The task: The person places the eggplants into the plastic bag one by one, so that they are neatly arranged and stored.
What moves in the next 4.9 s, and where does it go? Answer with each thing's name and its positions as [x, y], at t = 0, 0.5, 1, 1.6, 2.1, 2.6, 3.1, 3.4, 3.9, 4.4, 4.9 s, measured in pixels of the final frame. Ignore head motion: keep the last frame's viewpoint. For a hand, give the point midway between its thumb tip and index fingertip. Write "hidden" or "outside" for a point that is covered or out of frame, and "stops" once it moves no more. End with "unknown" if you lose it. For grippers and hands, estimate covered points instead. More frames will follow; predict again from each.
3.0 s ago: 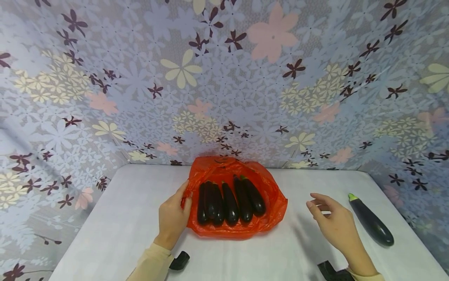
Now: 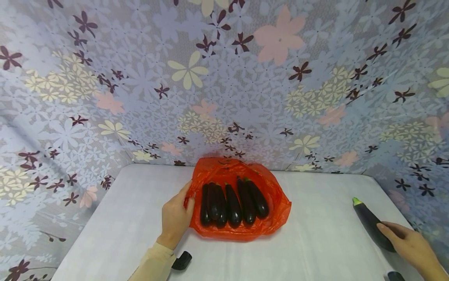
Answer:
dark purple eggplant with green stem: [375, 226] [375, 226] [370, 222] [360, 221] [349, 220] [340, 220] [330, 223] [321, 225] [309, 226] [296, 227] [282, 226]
right hand: [387, 225] [388, 226] [382, 221] [371, 218] [361, 217] [352, 217] [340, 219] [331, 221] [317, 223] [304, 224] [289, 223]

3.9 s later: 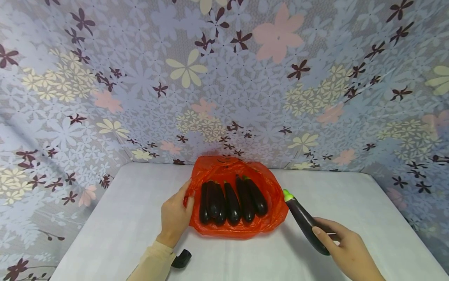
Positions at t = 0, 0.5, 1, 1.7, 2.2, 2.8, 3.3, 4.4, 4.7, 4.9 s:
dark purple eggplant with green stem: [307, 223] [294, 224] [280, 223] [264, 218] [257, 213] [250, 205] [246, 199] [242, 197] stops
right hand: [315, 220] [303, 221] [288, 221] [272, 215] [264, 210] [258, 202] [254, 197] [248, 195] stops

